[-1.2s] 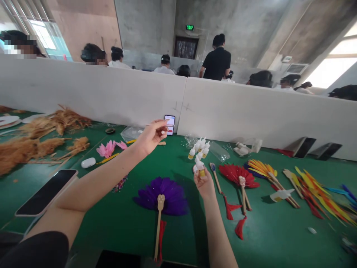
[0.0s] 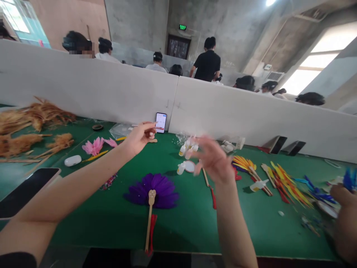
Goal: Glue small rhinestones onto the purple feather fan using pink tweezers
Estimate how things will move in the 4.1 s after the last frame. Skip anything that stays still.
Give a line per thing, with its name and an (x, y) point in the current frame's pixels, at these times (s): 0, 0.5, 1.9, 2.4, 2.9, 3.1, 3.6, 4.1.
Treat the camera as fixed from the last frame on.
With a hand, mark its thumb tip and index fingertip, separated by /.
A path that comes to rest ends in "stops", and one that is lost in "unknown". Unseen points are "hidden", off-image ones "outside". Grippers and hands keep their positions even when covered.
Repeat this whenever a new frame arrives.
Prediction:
pink tweezers: (144, 128) (136, 162) (139, 160) (151, 172) stops
left hand: (155, 119)/(156, 121) (146, 159)/(145, 160) (148, 158)/(147, 159) (159, 170)/(158, 169) stops
right hand: (202, 159)/(176, 150) (188, 224)/(183, 225) (168, 195)/(165, 192) (163, 189)/(163, 181) (161, 187)/(161, 180) stops

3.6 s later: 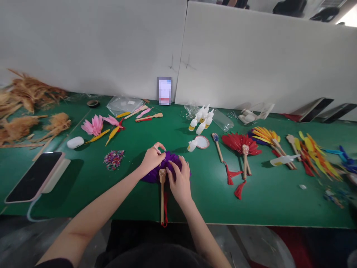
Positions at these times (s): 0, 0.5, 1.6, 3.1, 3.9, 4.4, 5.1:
pink tweezers: (158, 151) (158, 151) (157, 151) (148, 147) (117, 159) (70, 178) (97, 178)
left hand: (168, 152)/(166, 149) (167, 152)/(165, 149) (167, 151)/(165, 148) (157, 145)/(155, 143) unknown
right hand: (170, 169)/(169, 162) (170, 169)/(169, 162) (167, 172)/(166, 162) (168, 174)/(167, 165) (207, 179)/(206, 171) (122, 212)/(120, 183) (121, 189)/(126, 183)

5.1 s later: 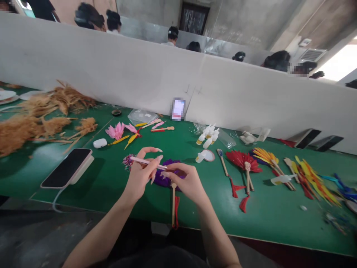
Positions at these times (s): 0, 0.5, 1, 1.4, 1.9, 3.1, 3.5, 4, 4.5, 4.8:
pink tweezers: (148, 162) (148, 173) (176, 204) (150, 199) (94, 194) (99, 195) (100, 195) (149, 215) (166, 258) outside
left hand: (162, 157)/(158, 153) (161, 167)/(157, 166) (189, 215)/(186, 209) (165, 196)/(154, 206) (106, 184)/(104, 181) (109, 185)/(106, 184) (110, 188)/(107, 185) (157, 206)/(167, 195) (190, 232)/(196, 230) (182, 238)/(191, 244)
right hand: (162, 173)/(162, 171) (183, 191)/(186, 200) (197, 207)/(187, 200) (205, 193)/(200, 205) (223, 190)/(222, 186) (226, 197)/(224, 189) (227, 198)/(223, 193) (185, 224)/(193, 205) (189, 244)/(189, 238) (195, 237)/(184, 240)

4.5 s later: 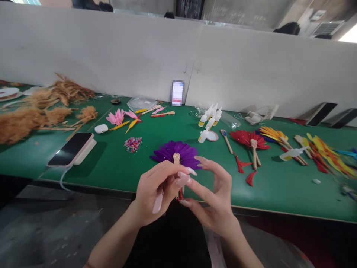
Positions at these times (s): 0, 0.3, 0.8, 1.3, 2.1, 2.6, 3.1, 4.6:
pink tweezers: (160, 198) (148, 210) (140, 216) (135, 200) (140, 190) (149, 188) (164, 207) (133, 162)
left hand: (185, 176)/(192, 174) (177, 180)/(185, 184) (171, 186)/(175, 188) (164, 173)/(166, 194) (166, 167)/(165, 189) (171, 167)/(169, 190) (192, 189)/(187, 217) (134, 146)/(145, 159)
right hand: (187, 194)/(184, 178) (193, 187)/(179, 184) (189, 188)/(174, 187) (190, 183)/(173, 186) (197, 175)/(174, 178) (204, 180)/(173, 175) (227, 209)/(194, 203) (200, 130)/(203, 127)

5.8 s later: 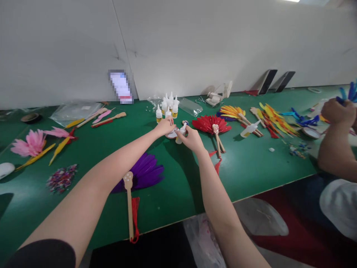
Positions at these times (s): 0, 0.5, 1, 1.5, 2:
pink tweezers: (170, 124) (158, 118) (49, 144) outside hidden
small white glue bottle: (181, 135) (178, 136) (99, 153) hidden hidden
left hand: (178, 125)/(175, 122) (168, 117)/(167, 116) (64, 134)/(71, 117) outside unknown
right hand: (176, 133)/(178, 131) (173, 136)/(175, 133) (92, 164)/(88, 142) (19, 159)/outside (30, 117)/(11, 148)

